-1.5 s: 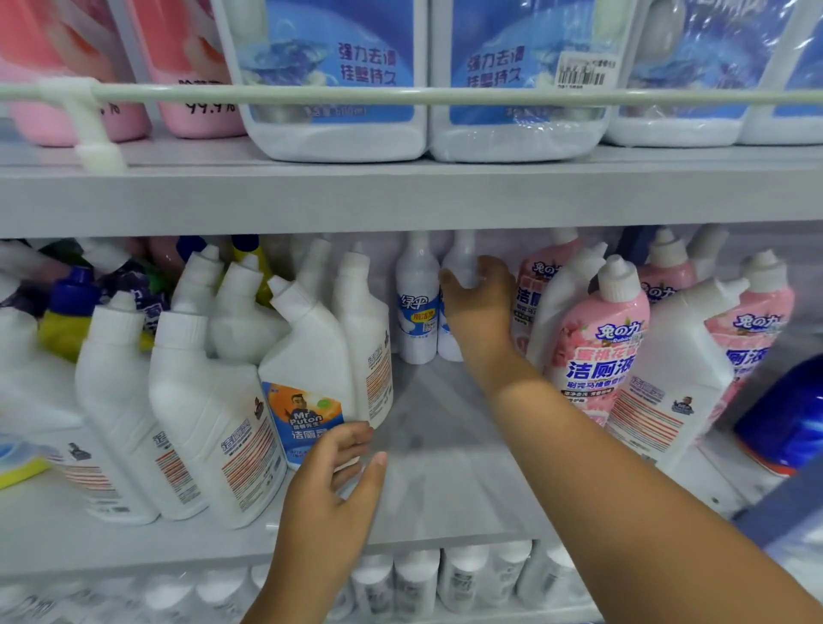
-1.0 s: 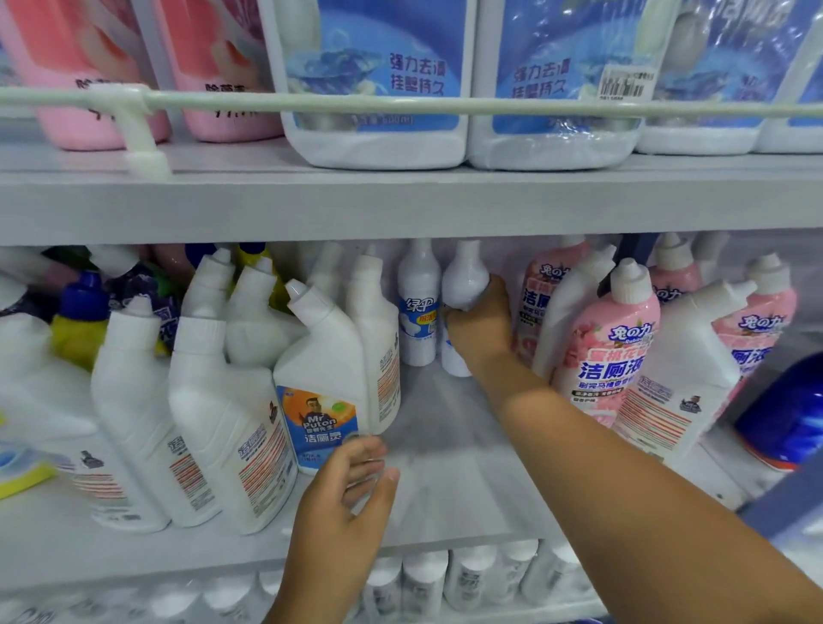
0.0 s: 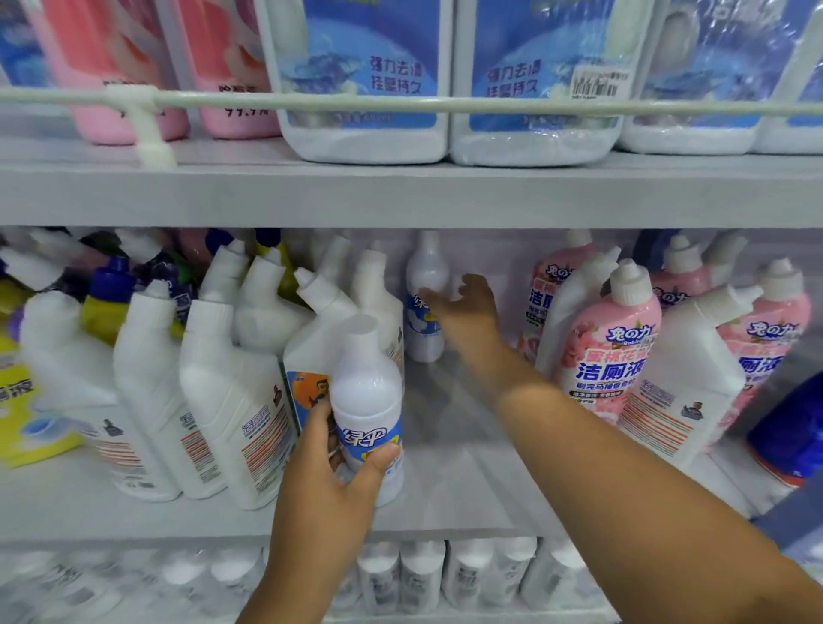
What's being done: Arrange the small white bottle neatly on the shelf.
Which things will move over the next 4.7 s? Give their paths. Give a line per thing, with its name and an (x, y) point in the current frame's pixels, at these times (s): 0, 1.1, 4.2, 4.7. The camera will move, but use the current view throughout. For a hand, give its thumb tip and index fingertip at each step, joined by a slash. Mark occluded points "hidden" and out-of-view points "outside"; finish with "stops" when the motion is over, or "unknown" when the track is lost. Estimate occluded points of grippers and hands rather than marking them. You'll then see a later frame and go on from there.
small white bottle with blue label: (366, 409) (357, 426) hidden hidden
small white bottle with blue label: (426, 296) (468, 448) hidden hidden
left hand: (395, 451)/(356, 391) (385, 480)/(350, 410) unknown
right hand: (419, 292)/(449, 283) (430, 477)/(472, 416) unknown

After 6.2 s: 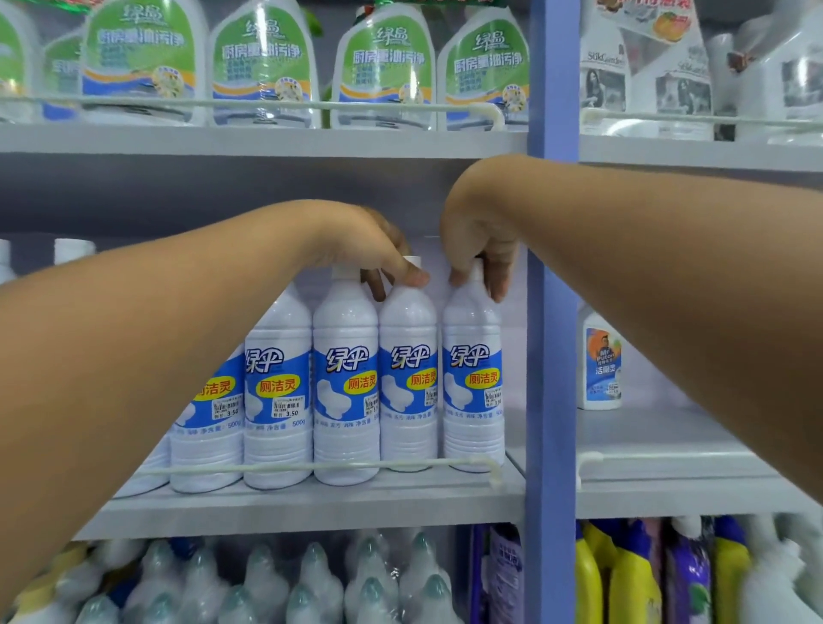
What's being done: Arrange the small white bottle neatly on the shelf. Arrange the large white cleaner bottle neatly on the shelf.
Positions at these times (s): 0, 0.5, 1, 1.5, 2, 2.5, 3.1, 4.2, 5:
left hand: (430, 284)/(408, 279) (431, 282)/(405, 281) (427, 272)/(406, 276) (357, 272)/(347, 278) (325, 254)/(300, 223) outside outside outside outside

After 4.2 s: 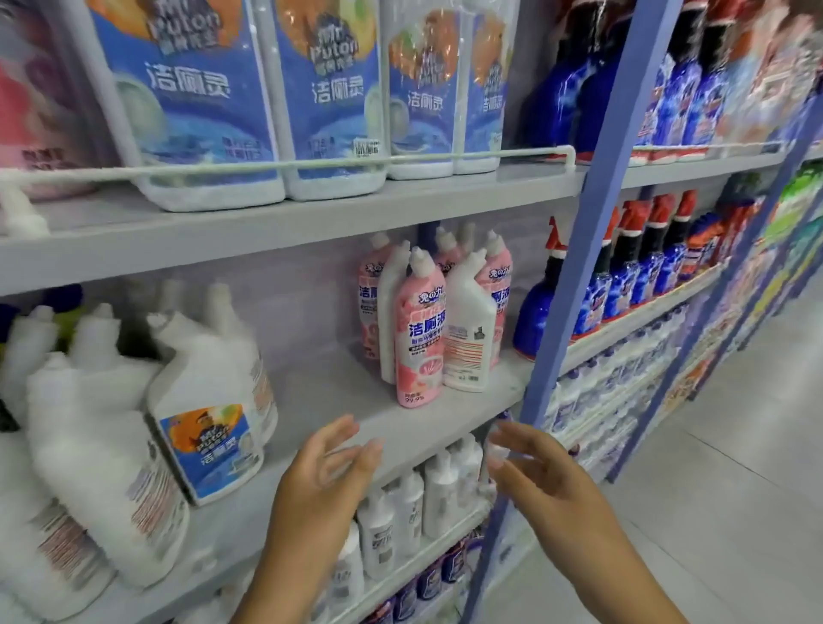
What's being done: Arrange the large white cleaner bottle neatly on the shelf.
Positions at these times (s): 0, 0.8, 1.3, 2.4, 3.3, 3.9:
white angled-neck cleaner bottle: (390, 309) (390, 309) (390, 309) (362, 368) outside hidden
white angled-neck cleaner bottle: (468, 324) (471, 322) (466, 321) (448, 335) (112, 549) hidden
pink cleaner bottle: (419, 331) (397, 338) (320, 327) (320, 314) stops
left hand: (376, 443)/(359, 417) (422, 365)/(397, 348) (345, 339)/(320, 333) (384, 389)/(366, 372) outside unknown
right hand: (495, 450)/(497, 418) (479, 343)/(481, 321) (467, 341)/(473, 323) (455, 367)/(452, 343) outside/(116, 560) unknown

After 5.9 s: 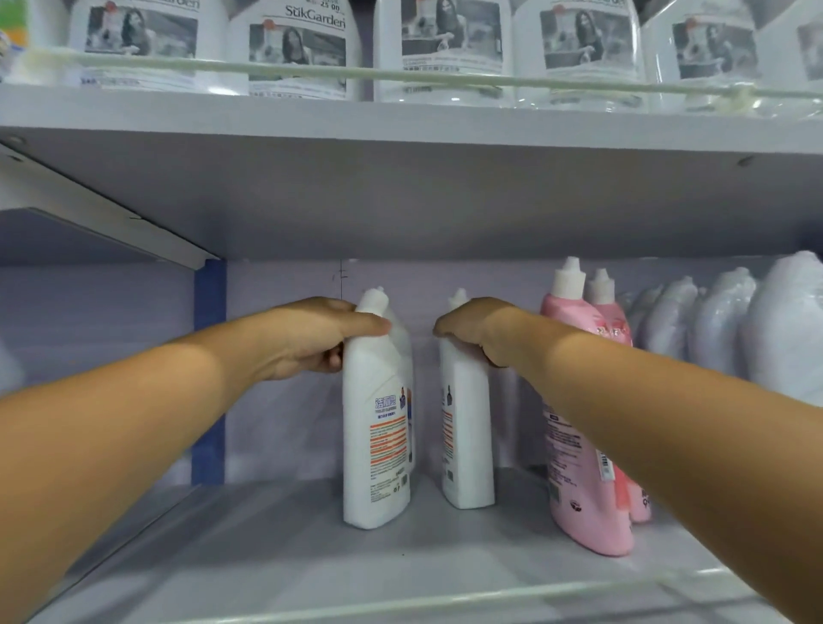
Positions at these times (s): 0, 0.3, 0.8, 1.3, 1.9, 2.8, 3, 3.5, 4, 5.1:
white angled-neck cleaner bottle: (377, 412) (371, 411) (378, 411) (389, 405) (389, 403) (389, 404) (389, 406) (411, 422) stops
white angled-neck cleaner bottle: (465, 405) (458, 403) (460, 401) (452, 398) (448, 398) (448, 396) (450, 396) (454, 425) stops
pink cleaner bottle: (585, 418) (585, 418) (585, 418) (585, 418) (585, 418) (585, 418) (585, 418) (585, 418) (508, 407) (760, 365)
pink cleaner bottle: (617, 373) (617, 373) (617, 373) (617, 373) (617, 373) (617, 373) (617, 373) (617, 373) (604, 397) outside
left hand: (386, 327)/(379, 334) (399, 316)/(381, 336) (387, 369)/(391, 347) (396, 388)/(389, 357) (397, 390)/(382, 355) (387, 410)/(372, 415) (390, 406)/(365, 412) (624, 359)/(544, 300) (551, 377)/(501, 313) outside/(715, 290)
right hand: (438, 327)/(455, 331) (451, 330)/(452, 327) (452, 332)/(456, 312) (440, 346)/(438, 345) (449, 339)/(448, 328) (446, 374)/(459, 396) (442, 367)/(452, 368) (621, 295)/(636, 282) (568, 372)/(596, 350) outside

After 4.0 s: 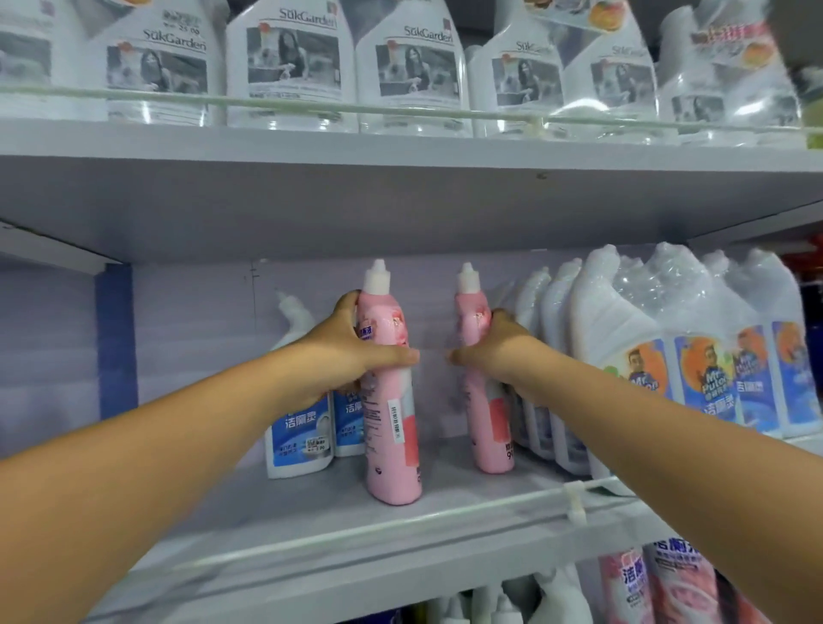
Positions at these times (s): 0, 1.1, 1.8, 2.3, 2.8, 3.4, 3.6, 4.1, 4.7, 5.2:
pink cleaner bottle: (388, 386) (464, 337) outside outside (621, 587) (607, 535) stops
pink cleaner bottle: (484, 373) (623, 298) outside (783, 616) (708, 591) (734, 568) stops
pink cleaner bottle: hidden (773, 554) (773, 554) (773, 554) (773, 554) (773, 554) (767, 555) outside outside outside
pink cleaner bottle: hidden outside outside outside outside outside outside outside (733, 622) (769, 617)
left hand: (418, 357)/(384, 304) (541, 385)/(457, 282) outside outside/(624, 591) (657, 615)/(593, 562) (796, 556)/(742, 520) (800, 535)/(724, 502) outside/(758, 576) outside/(599, 617) outside
right hand: (445, 353)/(472, 332) (575, 322)/(567, 293) outside outside/(759, 608) (695, 616)/(686, 572) outside (813, 591)/outside outside outside/(693, 611) (748, 518)/(795, 505)

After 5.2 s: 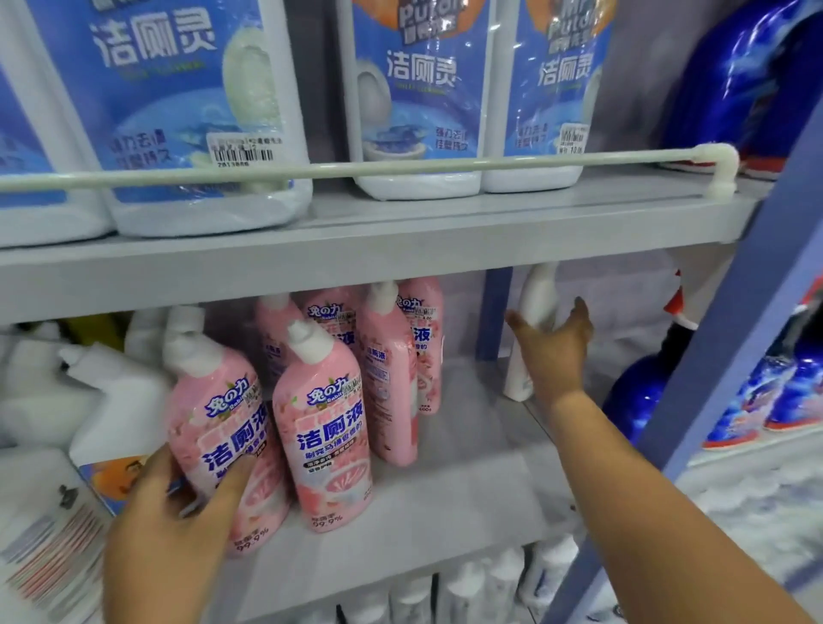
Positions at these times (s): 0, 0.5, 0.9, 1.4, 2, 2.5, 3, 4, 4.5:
white angled-neck cleaner bottle: (531, 332) (497, 352) (449, 423) (418, 447) (338, 485) outside hidden outside outside
white angled-neck cleaner bottle: (118, 425) (118, 425) (118, 425) (166, 434) (177, 484) outside hidden outside outside
pink cleaner bottle: (226, 444) (246, 432) (272, 419) (235, 420) (235, 420) (235, 420) hidden hidden hidden
left hand: (257, 466)/(219, 434) (275, 455)/(249, 429) (294, 439)/(277, 412) (206, 431)/(133, 426) (196, 512)/(165, 476) outside unknown
right hand: (506, 311)/(573, 301) (465, 362)/(500, 330) (394, 457)/(460, 397) (367, 534)/(428, 433) (334, 564)/(347, 492) outside unknown

